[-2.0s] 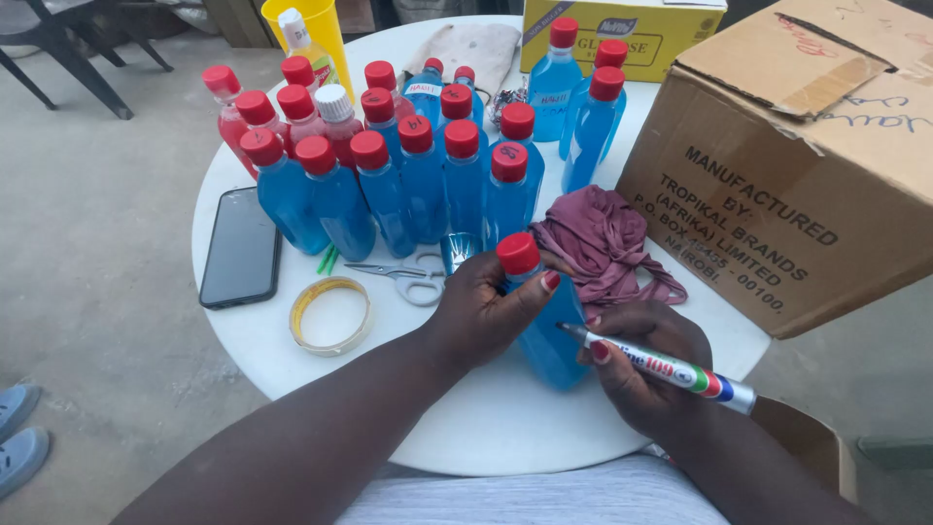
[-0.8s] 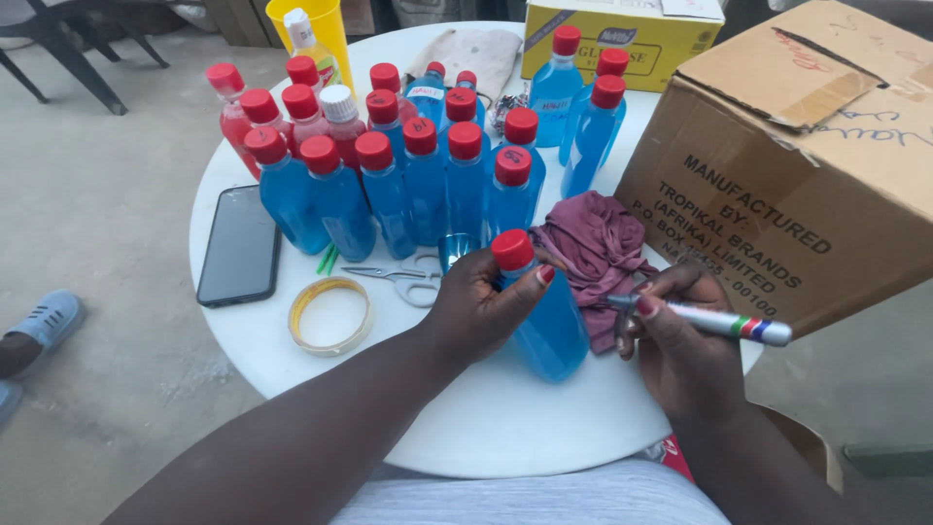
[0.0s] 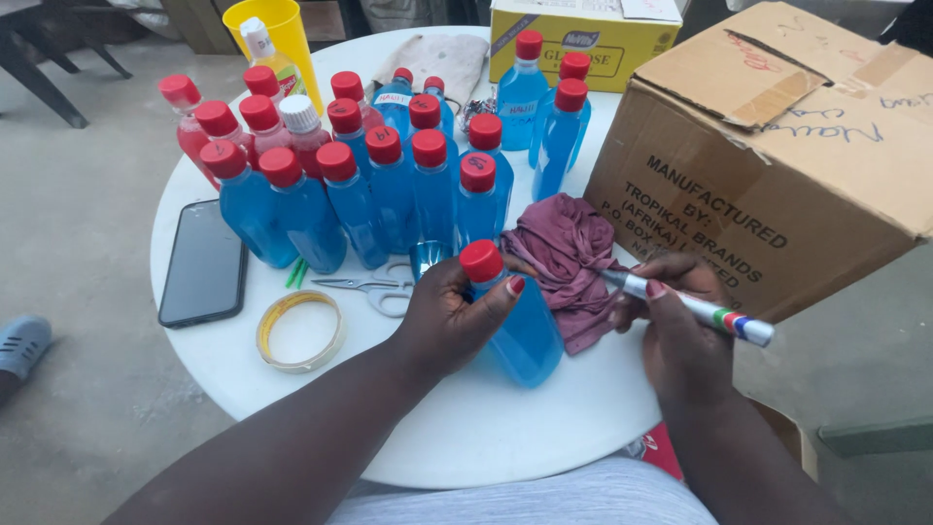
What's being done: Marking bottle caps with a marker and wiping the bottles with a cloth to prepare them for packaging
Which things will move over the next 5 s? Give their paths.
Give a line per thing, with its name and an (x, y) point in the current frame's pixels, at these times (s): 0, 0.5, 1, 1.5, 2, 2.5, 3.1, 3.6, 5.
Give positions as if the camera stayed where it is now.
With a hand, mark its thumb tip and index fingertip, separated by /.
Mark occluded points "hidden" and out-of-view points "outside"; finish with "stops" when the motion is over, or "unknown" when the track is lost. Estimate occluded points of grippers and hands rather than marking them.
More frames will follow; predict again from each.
silver marker pen: (685, 306) (670, 292) (676, 298) (631, 379) (620, 375) (629, 376) (622, 376) (627, 369) (641, 385)
right hand: (654, 278)/(644, 276) (605, 290)/(604, 283) (630, 279)/(627, 278) (585, 375)/(590, 349) (570, 373)/(578, 348) (575, 368)/(586, 347) (571, 365)/(580, 346) (575, 360)/(584, 341) (569, 369)/(590, 351)

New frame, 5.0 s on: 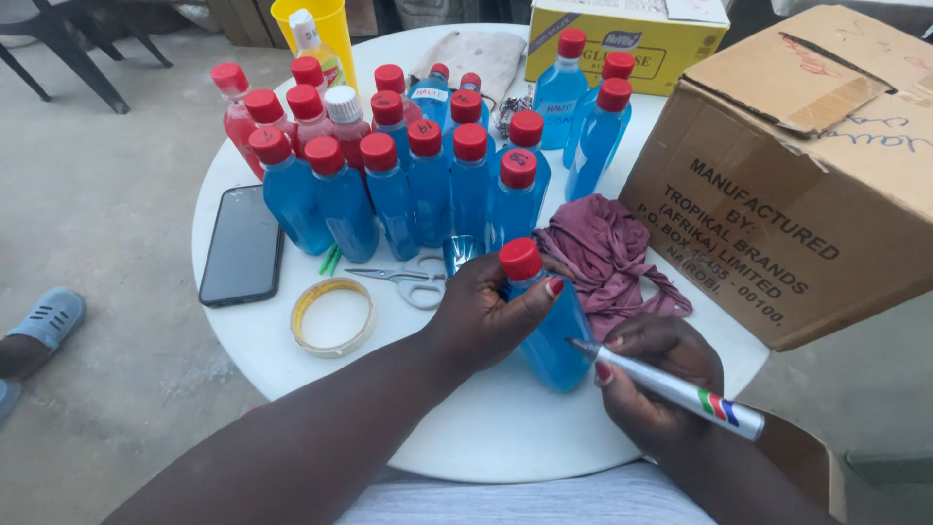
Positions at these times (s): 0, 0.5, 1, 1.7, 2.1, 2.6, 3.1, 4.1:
silver marker pen: (668, 386) (662, 360) (668, 364) (667, 357) (670, 357) (684, 356) (654, 400) (661, 383)
right hand: (595, 367)/(617, 351) (599, 337)/(615, 330) (607, 339)/(620, 327) (607, 333)/(620, 323) (608, 332)/(626, 318) (617, 338)/(631, 318) (606, 392)/(610, 353) (601, 367)/(609, 355)

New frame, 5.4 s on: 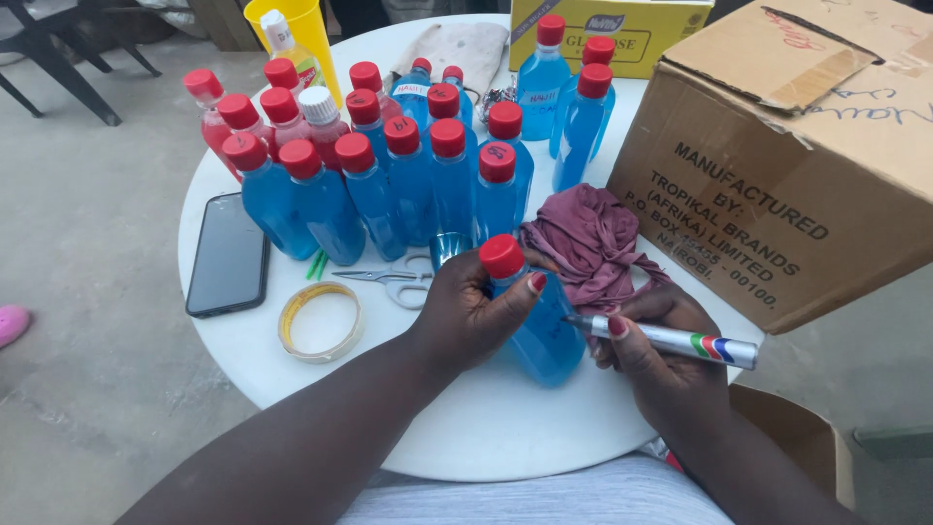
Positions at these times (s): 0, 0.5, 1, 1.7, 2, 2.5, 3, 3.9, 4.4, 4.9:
red-capped bottle of blue liquid: (535, 315) (536, 315) (536, 314) (535, 315) (503, 350) (396, 353) (313, 360) (391, 338) (395, 338) (395, 329)
silver marker pen: (662, 340) (671, 336) (671, 335) (671, 332) (713, 329) (705, 340) (676, 345) (619, 341) (461, 338) (461, 338)
blue marker cap: hidden hidden hidden hidden hidden (338, 346) (241, 367) (354, 356) hidden hidden
purple cloth: (586, 245) (586, 245) (586, 245) (586, 245) (586, 245) (586, 245) (586, 245) (586, 245) (586, 245) (567, 253)
left hand: (539, 280)/(551, 274) (539, 281)/(551, 277) (536, 280)/(546, 275) (539, 281)/(549, 279) (527, 356)/(527, 309) (410, 333)/(395, 304) (313, 333)/(301, 307) (434, 365)/(400, 288) (435, 363)/(402, 315) (433, 363)/(402, 307)
right hand: (616, 328)/(618, 327) (619, 322)/(619, 325) (612, 320)/(621, 324) (616, 315)/(623, 317) (654, 311)/(659, 302) (655, 315)/(640, 309) (633, 317)/(625, 304) (580, 322)/(570, 294) (556, 288)/(555, 258) (592, 243)/(610, 233)

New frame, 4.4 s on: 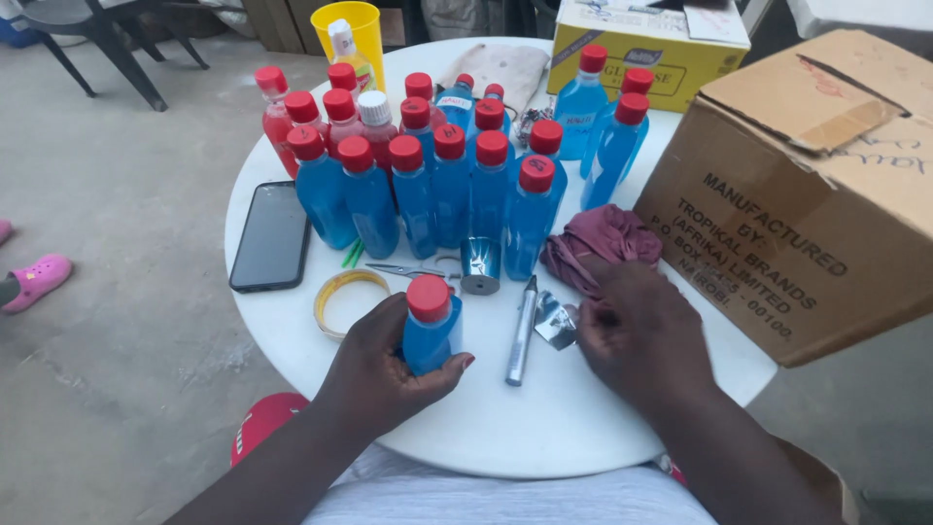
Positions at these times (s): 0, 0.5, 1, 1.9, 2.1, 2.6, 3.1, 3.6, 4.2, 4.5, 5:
red-capped bottle of blue liquid: (430, 331) (430, 324) (429, 327) (431, 338) (431, 338) (432, 344) (435, 346) (431, 341) (465, 338) (477, 341) (477, 341)
purple cloth: (604, 248) (603, 268) (638, 261) stops
small piece of silver foil: (555, 321) (555, 321) (549, 340) (478, 252) (474, 248) (528, 242) (589, 234) (559, 296) (548, 277) (539, 280) (500, 278)
left hand: (465, 359)/(438, 311) (462, 360)/(438, 304) (463, 362)/(437, 303) (458, 363)/(434, 327) (457, 364)/(431, 328) (465, 376)/(444, 330) (464, 377)/(443, 326) (469, 387)/(444, 317) (477, 401)/(478, 307) (422, 308)/(443, 278) (515, 288)/(524, 245)
right hand: (583, 304)/(585, 275) (623, 264)/(640, 257) (561, 363)/(563, 324) (496, 284)/(485, 265) (490, 276)/(484, 257) (489, 273)/(494, 267) (570, 231)/(578, 242) (548, 270)/(555, 271) (545, 286)/(546, 262) (533, 281)/(540, 264) (510, 291)/(516, 267)

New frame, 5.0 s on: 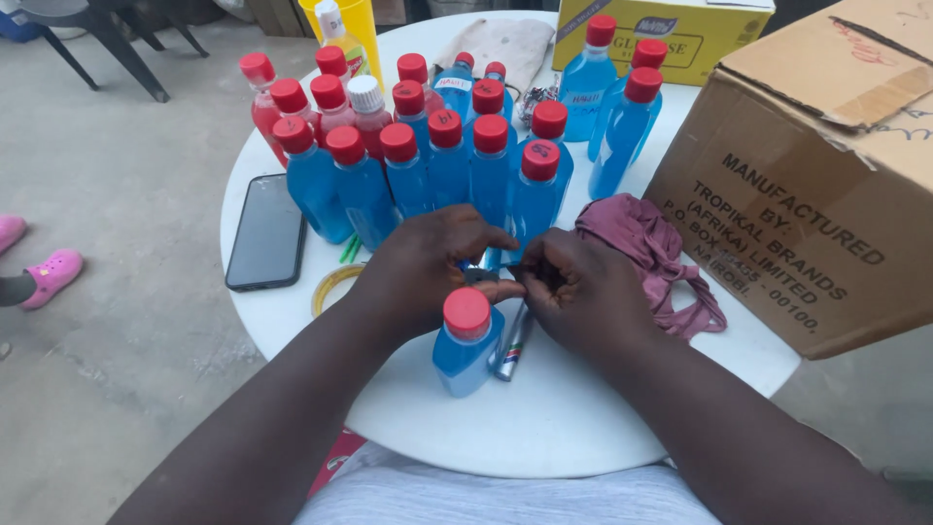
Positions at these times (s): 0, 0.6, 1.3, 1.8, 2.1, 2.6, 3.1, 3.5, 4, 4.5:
red-capped bottle of blue liquid: (468, 346) (468, 346) (468, 346) (468, 346) (468, 346) (468, 346) (467, 340) (475, 320) (503, 282) (503, 282)
silver marker pen: (516, 340) (516, 340) (516, 340) (516, 340) (516, 340) (516, 340) (511, 367) (677, 296) (639, 348) (595, 411)
blue marker cap: hidden hidden hidden hidden hidden (354, 312) (409, 353) (426, 354) (448, 355) hidden
small piece of silver foil: (496, 273) (485, 256) (485, 252) (488, 248) hidden hidden hidden hidden hidden hidden
left hand: (510, 284)/(517, 239) (463, 252)/(472, 249) (458, 254)/(457, 252) (453, 258)/(461, 252) (440, 251)/(453, 232) (384, 286)/(390, 276) (479, 393)/(458, 307) (494, 357)/(467, 300) (447, 368)/(451, 341) (511, 386)/(531, 357)
right hand: (507, 285)/(512, 260) (527, 259)/(513, 257) (518, 276)/(530, 289) (511, 279)/(515, 291) (527, 277)/(517, 273) (558, 293)/(537, 284) (549, 353)/(538, 345) (599, 310)/(608, 276) (654, 346)/(604, 318) (610, 417)/(599, 391)

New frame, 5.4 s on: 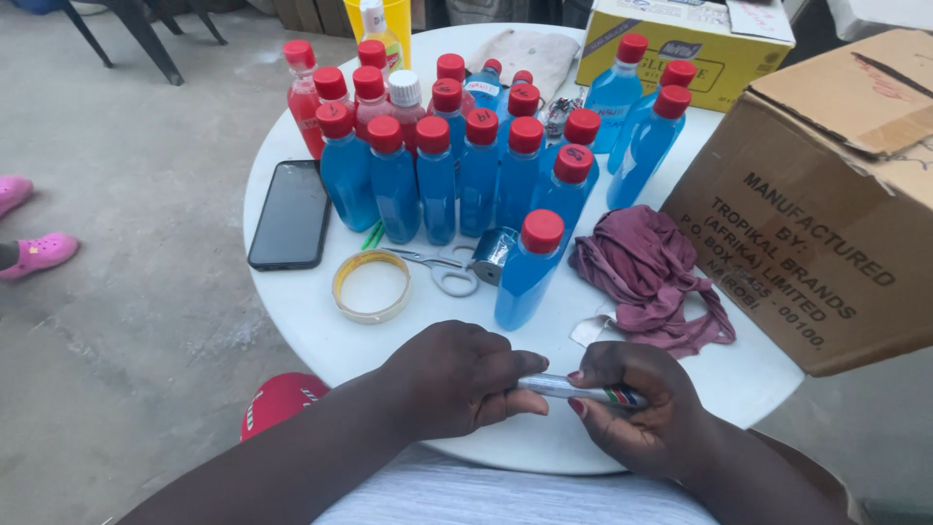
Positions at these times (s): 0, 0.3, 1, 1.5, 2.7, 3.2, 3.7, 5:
red-capped bottle of blue liquid: (529, 273) (529, 273) (529, 273) (529, 273) (529, 273) (531, 268) (531, 302) (559, 310)
silver marker pen: (571, 388) (561, 384) (443, 244) (551, 344) (553, 335) (563, 321) hidden hidden
purple cloth: (646, 277) (646, 277) (665, 295) (744, 297) (676, 319) (744, 276) (607, 275) (615, 311)
left hand: (542, 413)/(543, 366) (537, 408)/(540, 363) (438, 292)/(443, 267) (532, 373)/(527, 343) (566, 349)/(556, 318) (562, 313)/(522, 210) (568, 311)/(580, 257) (572, 326)/(592, 268)
right hand: (576, 404)/(578, 389) (588, 394)/(586, 367) (737, 268)/(729, 284) (839, 316)/(823, 319) (710, 312)/(727, 335) (891, 286)/(843, 231) (602, 297)/(592, 254) (581, 340)/(632, 307)

